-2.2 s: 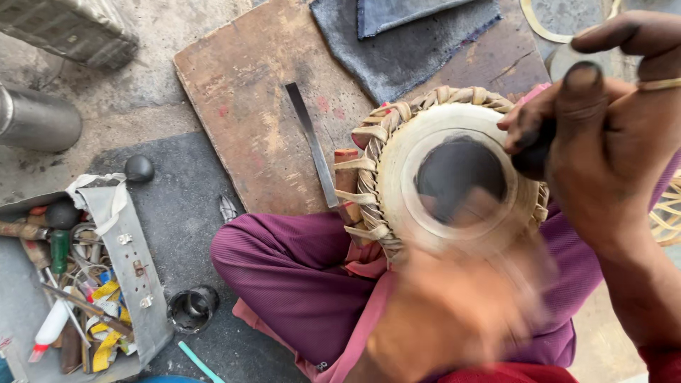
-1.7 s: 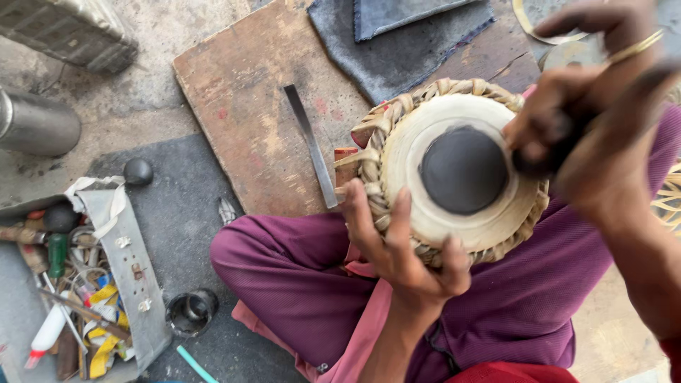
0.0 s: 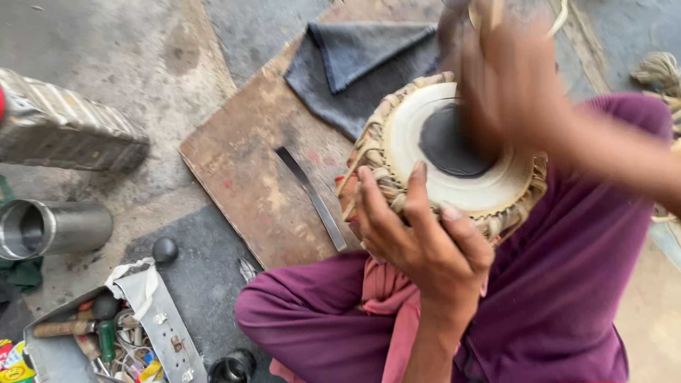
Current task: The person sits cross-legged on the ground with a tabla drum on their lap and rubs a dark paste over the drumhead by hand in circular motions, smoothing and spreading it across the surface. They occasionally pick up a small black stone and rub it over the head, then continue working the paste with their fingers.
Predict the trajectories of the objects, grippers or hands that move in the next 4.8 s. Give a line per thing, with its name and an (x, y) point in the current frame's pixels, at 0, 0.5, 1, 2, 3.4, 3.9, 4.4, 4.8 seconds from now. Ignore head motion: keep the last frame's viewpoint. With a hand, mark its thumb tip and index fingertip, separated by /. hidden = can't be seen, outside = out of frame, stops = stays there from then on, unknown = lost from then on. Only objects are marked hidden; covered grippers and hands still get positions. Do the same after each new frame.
tabla drum: (447, 162) (444, 163) (457, 159) (464, 149) (473, 151) (477, 152) (466, 159) (458, 156)
left hand: (452, 199)/(414, 162) (445, 196)/(406, 185) (466, 190)/(434, 186) (480, 187)/(451, 192) (503, 198)/(464, 201) (504, 204)/(467, 210) (499, 192)/(462, 201) (495, 194)/(461, 204)
right hand: (465, 79)/(462, 60) (465, 47)/(461, 49) (483, 59)/(484, 8) (438, 26)/outside (423, 34)/(427, 44) (419, 91)/(422, 78) (405, 88)/(424, 67) (446, 70)/(447, 58)

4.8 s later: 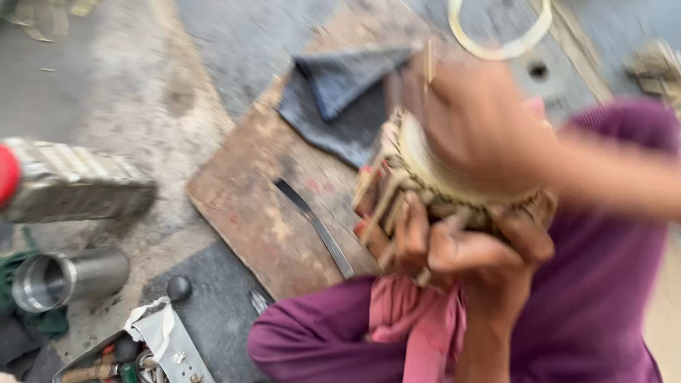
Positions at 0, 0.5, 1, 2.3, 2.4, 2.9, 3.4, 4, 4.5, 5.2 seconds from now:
tabla drum: (447, 181) (453, 165) (449, 166) (475, 178) (477, 173) (478, 176) (474, 172) (457, 179) (462, 190) (433, 249)
left hand: (487, 218)/(452, 233) (494, 210)/(461, 227) (491, 212)/(464, 225) (492, 222)/(472, 231) (492, 222)/(473, 231) (498, 204)/(482, 216) (493, 217)/(476, 221) (499, 222)/(476, 228) (482, 224)/(459, 234) (421, 267)/(355, 264)
right hand: (424, 100)/(425, 88) (473, 101)/(485, 100) (495, 115)/(484, 84) (500, 78)/(499, 79) (494, 85)/(491, 59) (492, 81)/(489, 87) (521, 79)/(523, 93) (505, 63)/(506, 86) (446, 84)/(442, 79) (331, 164)/(341, 138)

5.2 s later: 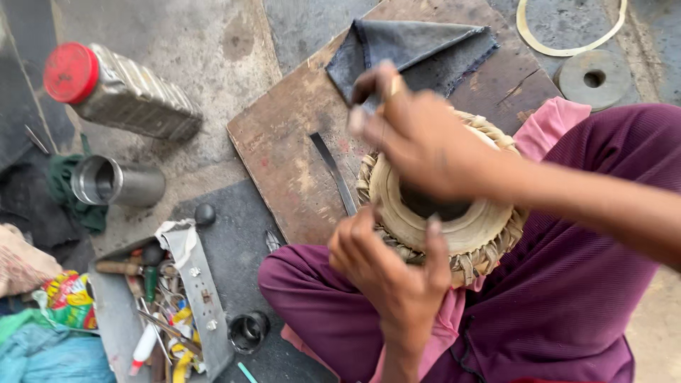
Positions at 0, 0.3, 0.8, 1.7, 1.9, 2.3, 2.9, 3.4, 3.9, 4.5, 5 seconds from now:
tabla drum: (447, 207) (439, 188) (452, 200) (444, 198) (419, 204) (403, 202) (379, 201) (374, 205) (387, 211) (385, 199) (391, 202)
smooth black stone: (369, 101) (410, 226) (414, 213) (405, 212) hidden hidden hidden hidden hidden hidden hidden
left hand: (432, 223)/(374, 207) (444, 222)/(394, 194) (425, 184)/(413, 195) (431, 174)/(417, 205) (419, 161)/(402, 186) (372, 134)/(371, 141) (409, 131)/(406, 138) (399, 137)/(396, 144) (367, 171)/(365, 177) (331, 135)/(330, 138) (344, 129)/(342, 132)
right hand: (374, 112)/(387, 95) (486, 53)/(438, 43) (456, 57)/(431, 79) (501, 107)/(463, 119) (462, 123)/(443, 134) (442, 111)/(428, 130) (422, 125)/(421, 129) (445, 109)/(423, 128) (440, 112)/(415, 136) (443, 107)/(428, 134) (443, 115)/(423, 133)

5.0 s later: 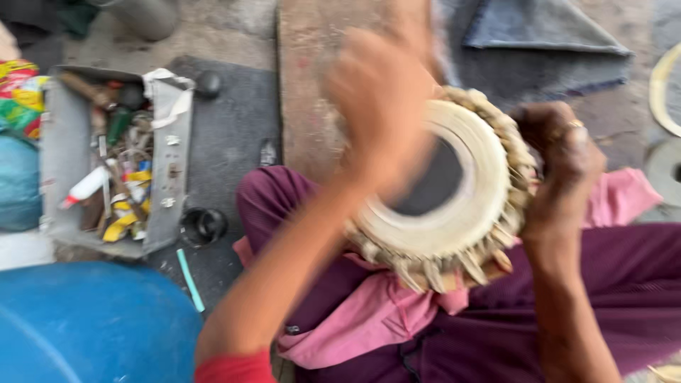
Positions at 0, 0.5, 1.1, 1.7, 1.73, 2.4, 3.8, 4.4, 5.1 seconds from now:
tabla drum: (438, 186) (448, 179) (441, 183) (431, 176) (432, 177) (446, 185) (520, 221) stops
smooth black stone: hidden hidden hidden hidden hidden hidden (565, 242) (550, 344) (572, 369)
left hand: (441, 72)/(437, 74) (469, 53)/(464, 53) (530, 84)/(526, 85) (641, 96)/(638, 110) (648, 107)/(642, 126) (443, 94)/(437, 59) (405, 197)/(381, 164) (538, 348)/(556, 350) outside/(537, 321)
right hand: (576, 124)/(515, 129) (569, 119)/(515, 120) (594, 105)/(525, 111) (549, 149)/(537, 128) (551, 151)/(540, 129) (598, 134)/(529, 142) (538, 210)/(616, 150) outside/(634, 250) outside

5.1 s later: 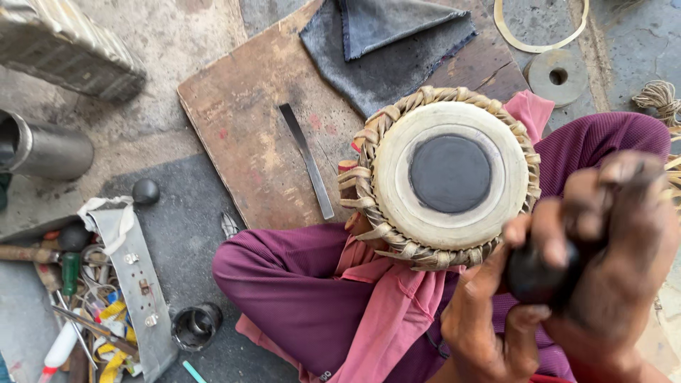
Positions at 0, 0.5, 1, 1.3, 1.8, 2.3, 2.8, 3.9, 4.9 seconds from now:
tabla drum: (443, 179) (443, 179) (463, 133) (468, 121) (491, 130) (497, 118) (494, 118) (487, 105) (486, 99)
smooth black stone: (542, 272) (542, 202) hidden hidden hidden hidden hidden hidden hidden
left hand: (545, 306)/(499, 249) (524, 303)/(491, 240) (460, 219)/(422, 166) (496, 189)/(452, 140) (506, 176)/(462, 129) (507, 173)/(452, 144) (499, 166)/(448, 146) (502, 161)/(453, 145) (498, 162)/(456, 138)
right hand: outside/(632, 210) outside/(552, 152) (454, 133)/(466, 95) (484, 87)/(492, 55) outside/(514, 31) outside/(481, 33) outside/(464, 19) (476, 76)/(479, 40) (461, 58)/(483, 75)

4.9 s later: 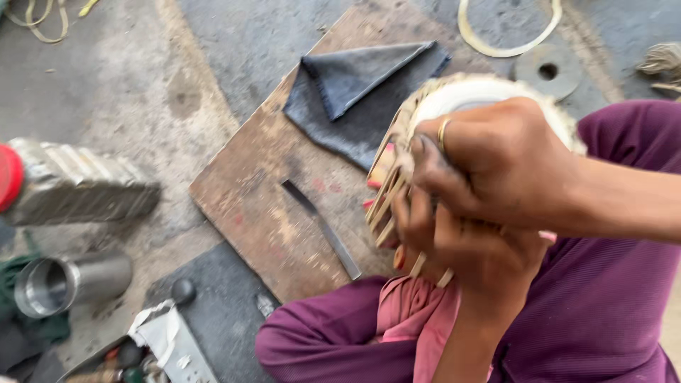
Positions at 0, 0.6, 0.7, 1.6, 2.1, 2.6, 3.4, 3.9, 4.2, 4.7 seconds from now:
tabla drum: (468, 165) (486, 178) (478, 165) (487, 173) (479, 179) (488, 186) (446, 254) (455, 211) (455, 211) (441, 242)
smooth black stone: hidden hidden hidden (504, 87) hidden hidden hidden (447, 311) (437, 305) hidden
left hand: (503, 211)/(452, 201) (519, 217)/(464, 207) (507, 226)/(456, 217) (517, 216)/(460, 210) (509, 234)/(455, 227) (496, 245)/(448, 248) (436, 331)/(392, 325) (478, 283)/(385, 271) (452, 292)/(407, 279) (379, 222)/(366, 207)
right hand: (435, 116)/(463, 123) (446, 102)/(476, 109) (459, 59)/(482, 64) (466, 69)/(486, 86) (480, 106)/(490, 107) (464, 95)/(467, 94) (437, 143)/(447, 174) (464, 256)/(415, 238) (448, 110)/(431, 107) (424, 116)/(410, 134)

